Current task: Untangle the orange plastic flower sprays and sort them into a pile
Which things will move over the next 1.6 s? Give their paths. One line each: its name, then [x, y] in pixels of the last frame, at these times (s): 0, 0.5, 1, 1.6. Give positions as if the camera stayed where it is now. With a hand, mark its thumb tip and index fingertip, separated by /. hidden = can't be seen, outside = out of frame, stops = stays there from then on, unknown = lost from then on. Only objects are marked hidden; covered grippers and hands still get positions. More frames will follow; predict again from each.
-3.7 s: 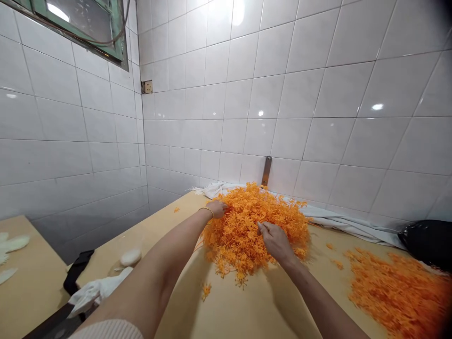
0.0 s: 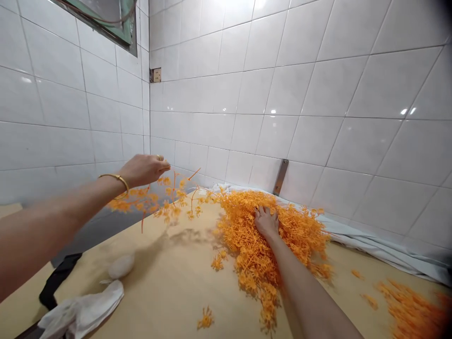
orange plastic flower spray: [161, 200] [138, 156] [104, 139] hidden
left hand: [167, 170]/[165, 174] [144, 110]/[142, 113] [111, 68]/[118, 71] unknown
right hand: [258, 212]/[258, 207] [261, 215]/[261, 210] [260, 204]/[258, 204] outside

